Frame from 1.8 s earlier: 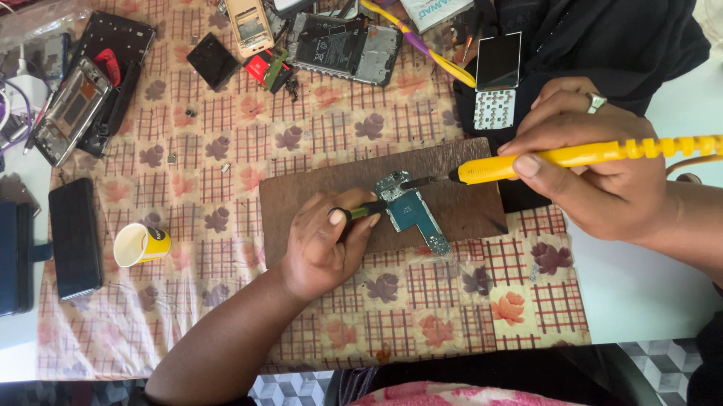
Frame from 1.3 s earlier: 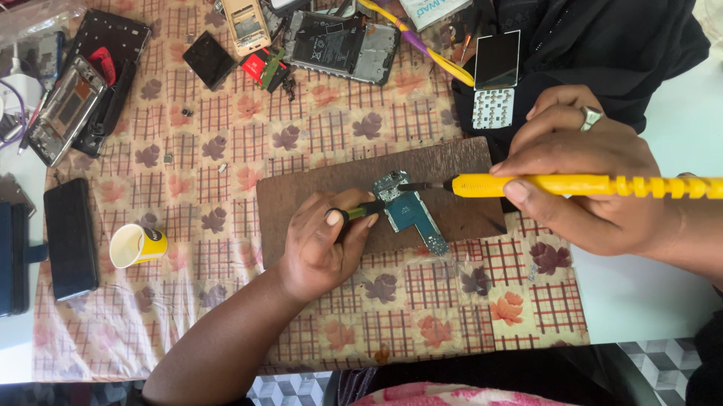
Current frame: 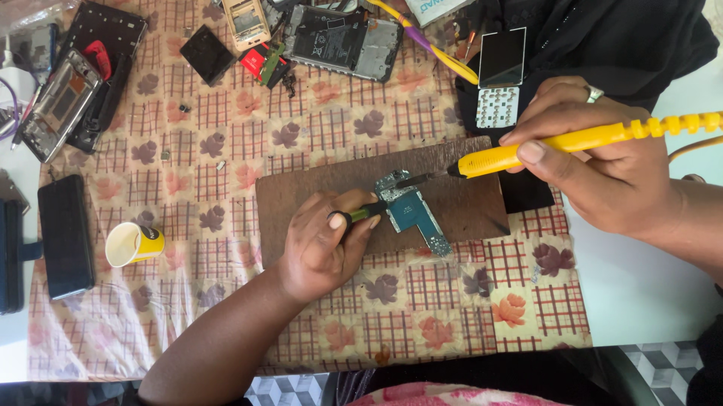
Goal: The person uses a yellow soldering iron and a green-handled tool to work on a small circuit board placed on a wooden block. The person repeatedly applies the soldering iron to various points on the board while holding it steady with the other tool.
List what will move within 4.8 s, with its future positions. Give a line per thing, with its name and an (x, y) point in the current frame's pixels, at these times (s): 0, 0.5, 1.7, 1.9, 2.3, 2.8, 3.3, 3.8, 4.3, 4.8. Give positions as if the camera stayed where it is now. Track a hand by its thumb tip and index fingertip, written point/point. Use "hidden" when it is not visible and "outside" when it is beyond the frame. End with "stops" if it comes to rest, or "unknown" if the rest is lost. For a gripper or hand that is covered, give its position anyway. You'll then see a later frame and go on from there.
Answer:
yellow soldering iron: (561, 144) (559, 171) (565, 183) (565, 187) (560, 191) (553, 242) (565, 121) (554, 107) (554, 111) (555, 119)
right hand: (525, 150)/(511, 140) (515, 179)/(504, 163) (519, 189)/(515, 170) (520, 195)/(514, 174) (515, 200)/(511, 179) (501, 237)/(495, 215) (548, 126)/(531, 126) (536, 112)/(520, 119) (524, 117)/(515, 122) (523, 138)/(506, 126)

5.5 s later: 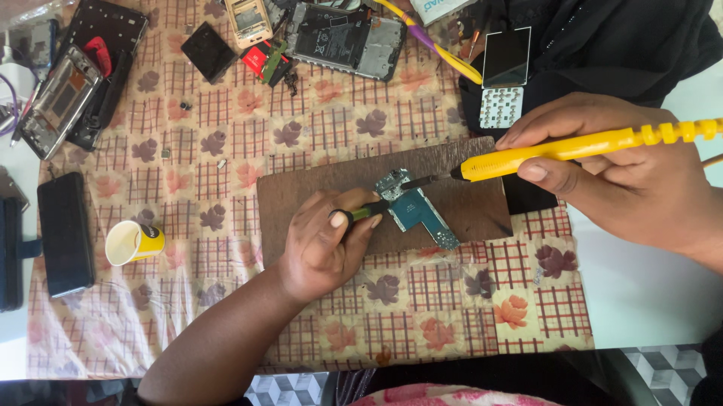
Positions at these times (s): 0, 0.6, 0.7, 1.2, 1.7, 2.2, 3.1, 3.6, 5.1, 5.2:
yellow soldering iron: (565, 150) (563, 158) (563, 158) (571, 147) (569, 147) (567, 151) (552, 221) (564, 157) (550, 144) (549, 145)
right hand: (524, 172)/(514, 146) (526, 183)/(515, 154) (523, 185)/(515, 155) (536, 170)/(528, 150) (529, 165)/(520, 144) (529, 171)/(520, 149) (504, 238)/(499, 202) (522, 178)/(512, 155) (511, 163)/(501, 143) (508, 164)/(498, 145)

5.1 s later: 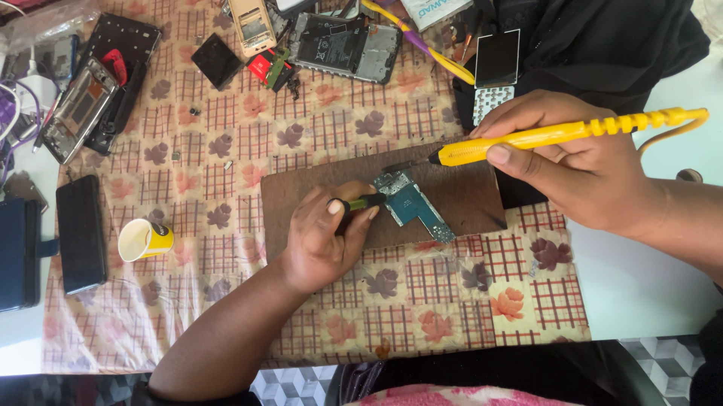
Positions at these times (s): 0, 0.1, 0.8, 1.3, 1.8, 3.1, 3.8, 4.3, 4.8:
yellow soldering iron: (535, 138) (535, 139) (529, 182) (517, 236) (516, 232) (537, 155) (513, 220) (524, 185) (517, 194)
right hand: (500, 157)/(490, 138) (497, 158)/(487, 140) (486, 195)/(485, 167) (470, 238)/(467, 215) (473, 232)/(470, 211) (497, 174)/(489, 152) (472, 231)/(468, 205) (488, 201)/(479, 176) (478, 208)/(471, 182)

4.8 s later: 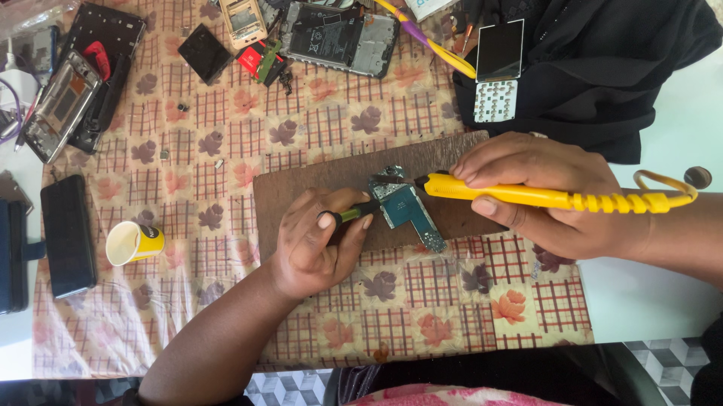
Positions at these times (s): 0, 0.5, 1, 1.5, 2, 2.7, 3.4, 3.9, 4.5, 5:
yellow soldering iron: (520, 195) (508, 233) (526, 192) (528, 196) (531, 216) (548, 238) (545, 224) (539, 236) (553, 204) (544, 236)
small teal circuit board: (402, 206) (402, 206) (402, 206) (403, 207) (396, 211) (385, 205) stops
right hand: (478, 210)/(470, 182) (465, 240)/(458, 221) (487, 210)/(477, 185) (483, 209)/(475, 186) (487, 228)/(481, 202) (499, 245)/(497, 218) (496, 236)/(490, 208) (491, 245)/(486, 217) (506, 218)/(499, 188) (495, 245)/(490, 219)

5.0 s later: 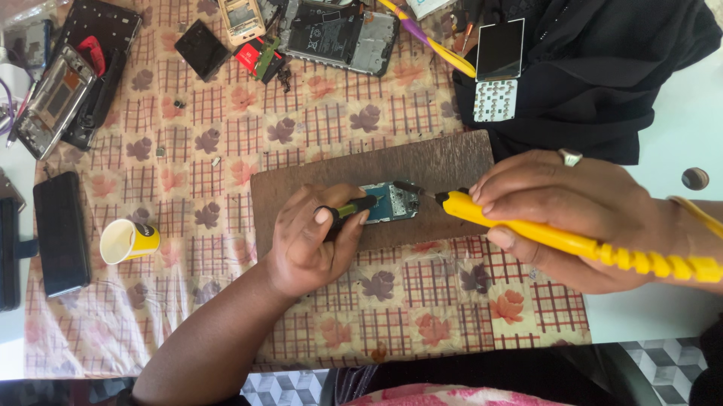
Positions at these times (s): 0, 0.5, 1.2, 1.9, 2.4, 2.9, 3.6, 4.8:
yellow soldering iron: (544, 235) (548, 233) (544, 248) (550, 256) (548, 250) (539, 250) stops
left hand: (366, 210)/(327, 200) (365, 208)/(326, 201) (364, 208)/(327, 198) (367, 208)/(328, 204) (367, 210)/(330, 200) (369, 209)/(333, 204) (368, 211)/(333, 214) (366, 210)/(328, 205)
right hand: (494, 243)/(491, 216) (498, 239)/(494, 211) (498, 252)/(491, 224) (500, 258)/(497, 233) (498, 252)/(494, 226) (492, 258)/(486, 229) stops

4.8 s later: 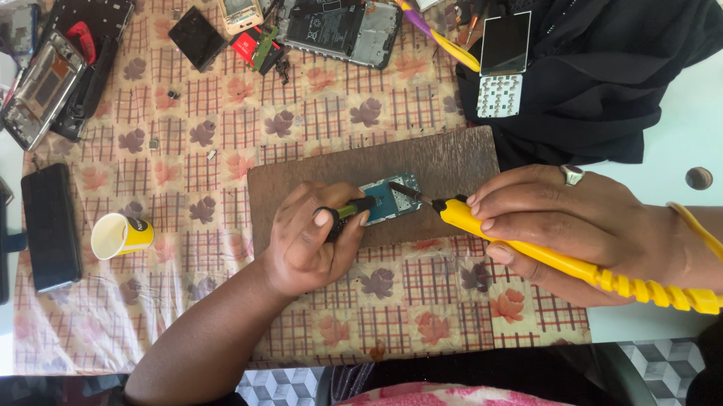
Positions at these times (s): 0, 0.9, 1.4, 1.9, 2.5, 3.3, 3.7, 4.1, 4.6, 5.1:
yellow soldering iron: (542, 255) (552, 230) (552, 219) (562, 211) (554, 208) (563, 206) (558, 205) (562, 179) (552, 214) (562, 209)
right hand: (493, 261)/(489, 232) (498, 240)/(495, 208) (499, 230)/(493, 200) (511, 224)/(501, 194) (504, 219)/(497, 192) (512, 218)/(506, 188) (510, 217)/(506, 188) (519, 187)/(514, 163) (503, 222)/(503, 194) (511, 221)/(509, 191)

